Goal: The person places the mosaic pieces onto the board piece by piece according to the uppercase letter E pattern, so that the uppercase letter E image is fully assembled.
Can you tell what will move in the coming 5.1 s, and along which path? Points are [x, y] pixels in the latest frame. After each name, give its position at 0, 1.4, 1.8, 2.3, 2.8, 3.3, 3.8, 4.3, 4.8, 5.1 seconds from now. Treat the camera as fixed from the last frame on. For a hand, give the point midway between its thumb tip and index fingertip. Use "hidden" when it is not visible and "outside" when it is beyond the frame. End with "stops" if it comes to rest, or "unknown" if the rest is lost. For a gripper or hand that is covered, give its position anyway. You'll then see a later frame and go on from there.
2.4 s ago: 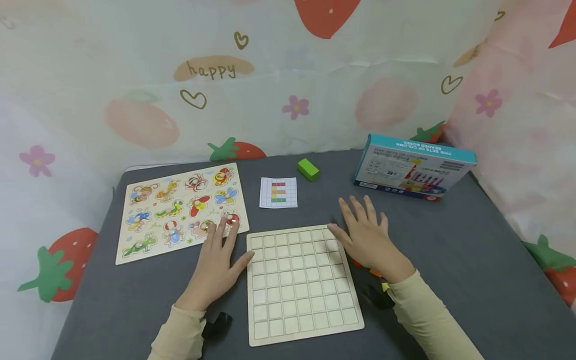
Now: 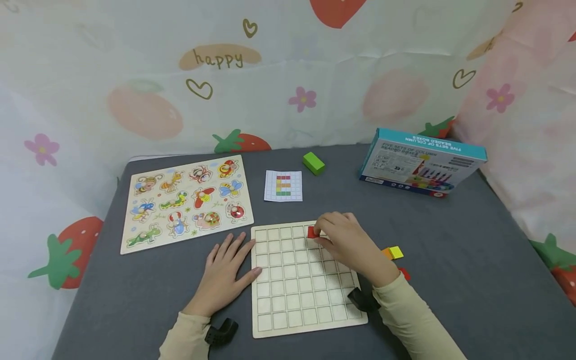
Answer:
red square tile: [313, 232] [285, 244] stops
yellow square tile: [396, 252] [396, 252] [396, 252] [396, 252] [396, 252] [396, 252] [396, 251] [394, 248] [377, 235] [352, 229]
right hand: [311, 236] [284, 243] [284, 243] [294, 244] [356, 248] [386, 250] [383, 248] [383, 247] [367, 236] [345, 231]

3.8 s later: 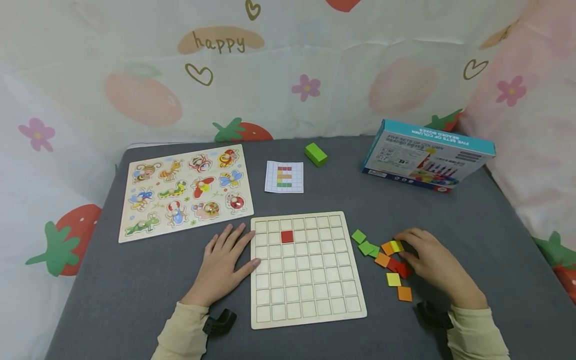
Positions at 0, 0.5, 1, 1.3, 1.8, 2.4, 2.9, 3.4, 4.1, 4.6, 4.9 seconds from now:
yellow square tile: [398, 246] [396, 243] [379, 230] [354, 224] [316, 227] [300, 234] stops
right hand: [384, 243] [384, 242] [369, 230] [346, 225] [312, 227] [298, 234] [296, 235] [296, 236] [342, 235] [376, 242] [375, 243]

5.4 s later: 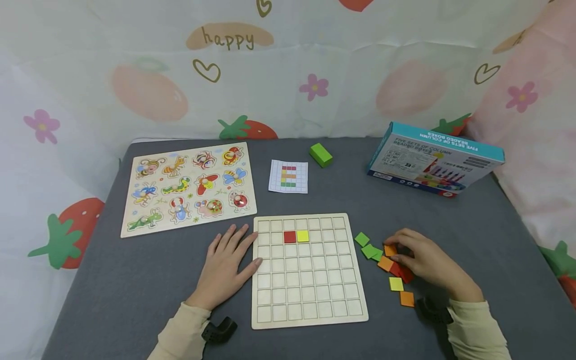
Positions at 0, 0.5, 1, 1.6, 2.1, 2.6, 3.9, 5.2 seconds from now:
orange square tile: [391, 250] [387, 239] [362, 232] [325, 235] [316, 235] stops
red square tile: [406, 274] [406, 274] [406, 274] hidden hidden hidden [407, 274] [396, 250]
right hand: [378, 246] [378, 240] [354, 234] [321, 236] [311, 237] [310, 236] [395, 270] [385, 252]

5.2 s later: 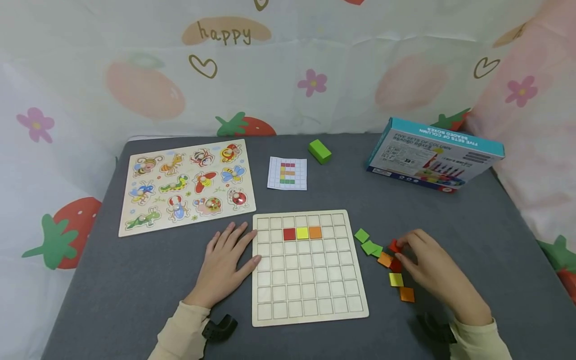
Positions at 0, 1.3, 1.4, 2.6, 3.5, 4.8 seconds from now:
red square tile: [396, 247] [293, 247] stops
right hand: [385, 249] [293, 248] [292, 247] [310, 253] [385, 280] [387, 280]

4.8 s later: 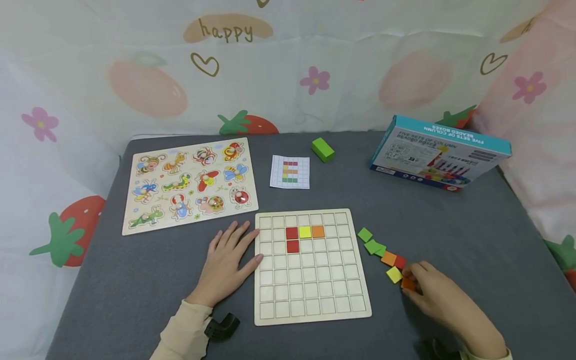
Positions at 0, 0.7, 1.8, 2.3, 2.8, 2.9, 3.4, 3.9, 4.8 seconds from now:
orange square tile: [409, 284] [349, 254] [298, 261] [293, 261] stops
right hand: [390, 280] [340, 252] [293, 259] [290, 260] [289, 260] [291, 260] [339, 252] [362, 247] [360, 245]

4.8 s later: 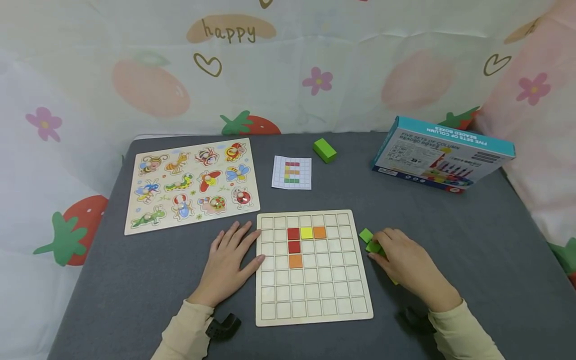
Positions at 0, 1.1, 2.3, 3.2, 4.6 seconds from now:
green square tile: [373, 246] [319, 258] [307, 260] stops
green square tile: [366, 235] [366, 235] [366, 235] [366, 235] [352, 235]
right hand: [361, 246] [317, 259] [305, 261] [358, 252] [346, 237]

